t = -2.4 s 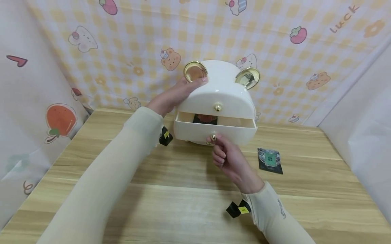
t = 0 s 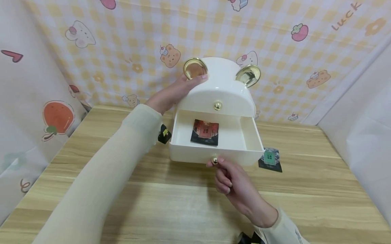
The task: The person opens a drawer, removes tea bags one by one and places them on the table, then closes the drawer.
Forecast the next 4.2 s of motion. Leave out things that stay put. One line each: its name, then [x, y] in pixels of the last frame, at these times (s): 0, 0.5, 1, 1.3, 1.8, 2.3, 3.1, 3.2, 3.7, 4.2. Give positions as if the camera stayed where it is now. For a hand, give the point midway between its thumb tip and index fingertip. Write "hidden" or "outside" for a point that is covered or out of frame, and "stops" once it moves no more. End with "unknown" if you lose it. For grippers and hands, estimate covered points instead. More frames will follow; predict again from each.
right hand: [211, 161] [210, 163] [226, 166] [227, 141] [215, 131] [212, 132] [214, 138] [214, 139] [208, 139] [213, 139]

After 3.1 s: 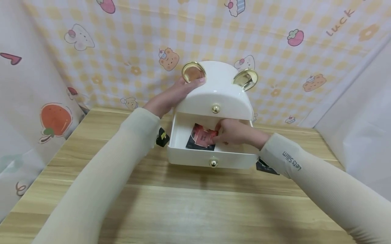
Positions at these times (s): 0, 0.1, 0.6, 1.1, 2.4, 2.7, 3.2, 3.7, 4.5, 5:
pink and black tea bag: [202, 138] [202, 138] [198, 136] [196, 136] [256, 116] [272, 118] [296, 138] [296, 159] [291, 164] [288, 166]
right hand: [212, 140] [212, 142] [206, 141] [211, 142] [270, 110] [290, 114] [309, 132] [309, 152] [298, 158] [294, 159]

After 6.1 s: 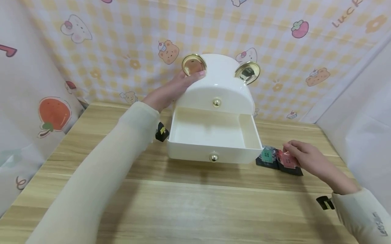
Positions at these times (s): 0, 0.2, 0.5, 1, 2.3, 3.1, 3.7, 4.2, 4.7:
white rectangular drawer with gold knob: [214, 138] [214, 138] [214, 138] [214, 138] [215, 136] [213, 128] [212, 122] stops
right hand: [284, 149] [281, 149] [275, 153] [250, 167] [209, 158] [206, 141] [206, 129] [207, 123] [210, 124]

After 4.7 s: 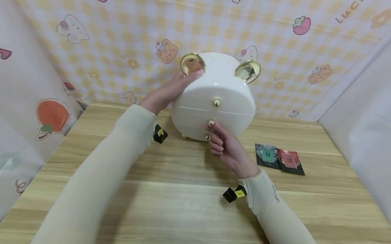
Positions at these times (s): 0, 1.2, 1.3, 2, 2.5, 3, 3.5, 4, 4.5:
white curved drawer with gold knob: [206, 136] [208, 135] [207, 135] [208, 141] [210, 147] stops
right hand: [209, 125] [203, 138] [203, 139] [203, 152] [205, 164] [205, 173] [217, 154] [210, 148] [204, 146]

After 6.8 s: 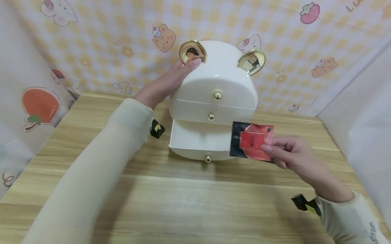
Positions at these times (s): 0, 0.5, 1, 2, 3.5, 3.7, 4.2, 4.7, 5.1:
red and black tea bag: [252, 142] [299, 140] [331, 161] [314, 163] stops
right hand: [261, 150] [313, 148] [341, 156] [320, 157] [240, 168] [220, 173] [199, 166] [202, 160] [202, 156]

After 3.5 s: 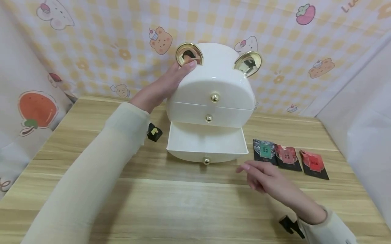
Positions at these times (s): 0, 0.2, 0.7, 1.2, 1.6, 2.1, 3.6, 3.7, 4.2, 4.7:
white curved drawer with gold knob: [208, 144] [208, 144] [208, 144] [207, 144] [207, 141] [206, 137] [207, 133] stops
right hand: [238, 169] [218, 175] [197, 168] [200, 162] [200, 158] [200, 150] [202, 145] [202, 145] [201, 143] [202, 139]

